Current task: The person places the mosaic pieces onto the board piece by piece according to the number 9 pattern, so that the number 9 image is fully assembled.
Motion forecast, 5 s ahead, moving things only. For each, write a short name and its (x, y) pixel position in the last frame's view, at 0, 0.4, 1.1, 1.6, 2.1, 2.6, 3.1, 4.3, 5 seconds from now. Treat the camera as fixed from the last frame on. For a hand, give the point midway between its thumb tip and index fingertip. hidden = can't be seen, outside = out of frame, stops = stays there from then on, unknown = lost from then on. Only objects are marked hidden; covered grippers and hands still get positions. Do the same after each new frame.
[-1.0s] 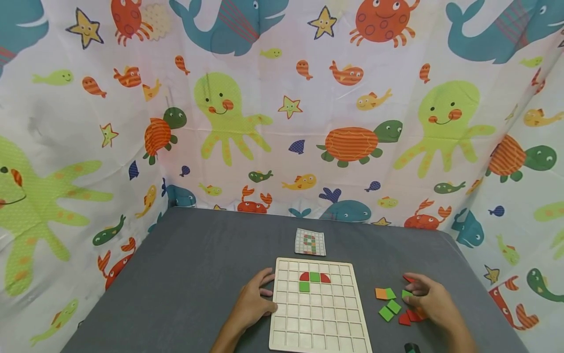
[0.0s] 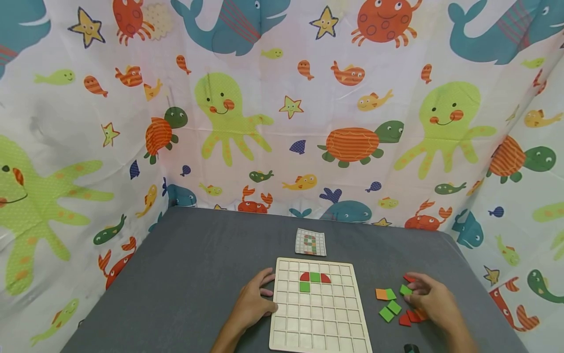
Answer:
green square tile: (406, 290) (393, 285) (366, 282) (355, 283) (344, 285) (336, 286) (332, 288) (327, 289) (327, 289)
right hand: (406, 284) (394, 278) (366, 275) (355, 276) (343, 279) (335, 280) (331, 283) (330, 281) (345, 273)

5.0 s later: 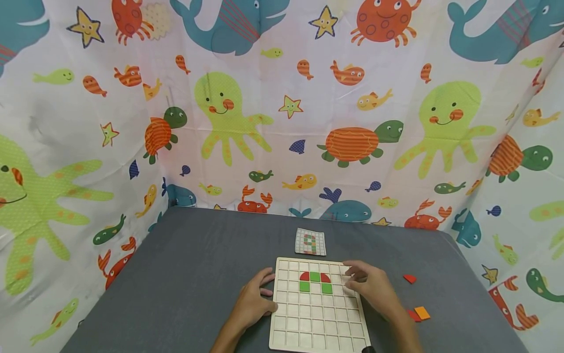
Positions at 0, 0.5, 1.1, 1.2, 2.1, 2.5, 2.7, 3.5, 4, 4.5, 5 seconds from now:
red quarter-circle tile: (410, 278) (410, 278) (410, 278) (410, 278) (410, 278) (408, 282) (405, 284) (403, 285) (401, 284) (382, 278) (360, 274)
right hand: (345, 272) (364, 268) (383, 268) (387, 268) (410, 269) (406, 275) (406, 277) (403, 277) (402, 276) (382, 270) (360, 265)

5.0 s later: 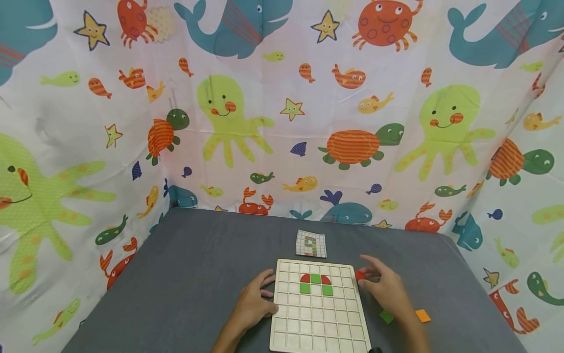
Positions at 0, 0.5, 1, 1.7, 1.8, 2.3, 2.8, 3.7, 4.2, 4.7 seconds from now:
red quarter-circle tile: (360, 276) (341, 276) (328, 280) (314, 290) (313, 291) (307, 297) stops
right hand: (361, 267) (342, 267) (330, 271) (313, 283) (312, 285) (306, 290) (307, 291) (307, 289) (333, 276) (357, 271)

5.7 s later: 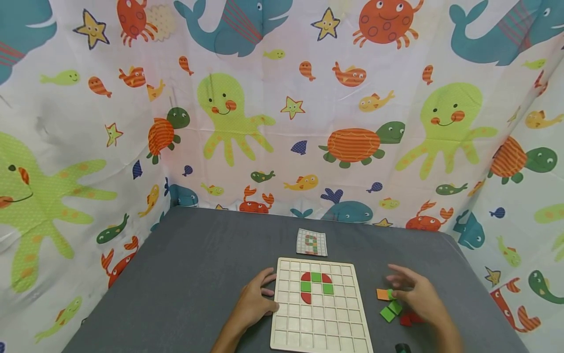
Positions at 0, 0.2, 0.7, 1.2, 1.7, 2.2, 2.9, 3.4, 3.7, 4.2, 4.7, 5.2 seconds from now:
green square tile: (391, 294) (391, 294) (391, 293) (390, 293) (392, 289) (388, 284) (365, 282) (354, 283) (348, 284) (337, 288) (328, 292) (322, 296)
right hand: (391, 278) (394, 281) (394, 284) (393, 284) (396, 281) (392, 278) (368, 276) (357, 276) (350, 277) (340, 281) (330, 285) (323, 289)

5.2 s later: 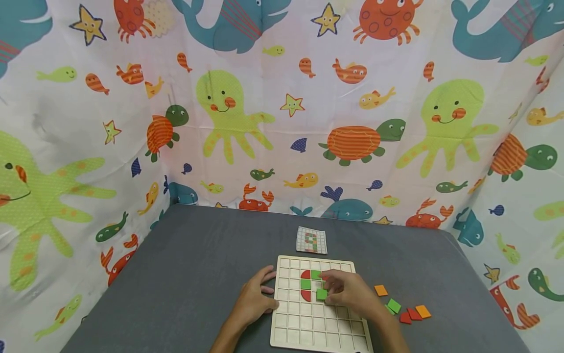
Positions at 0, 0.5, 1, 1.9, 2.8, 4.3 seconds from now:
right hand: (323, 287) (320, 290) (320, 287) (350, 273) (374, 275) (382, 283)

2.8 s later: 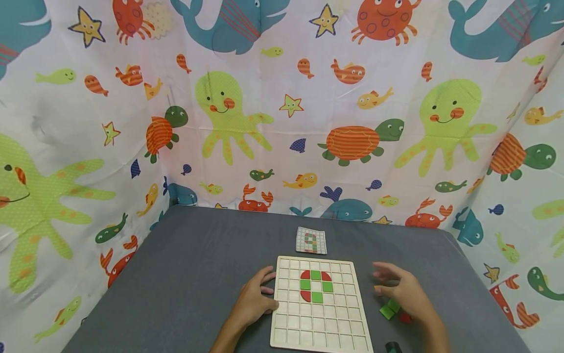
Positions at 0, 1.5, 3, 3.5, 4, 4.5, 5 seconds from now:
orange square tile: hidden (380, 287) (346, 284) (335, 291) (332, 295) stops
right hand: (373, 275) (382, 283) (349, 279) (337, 285) (335, 289) stops

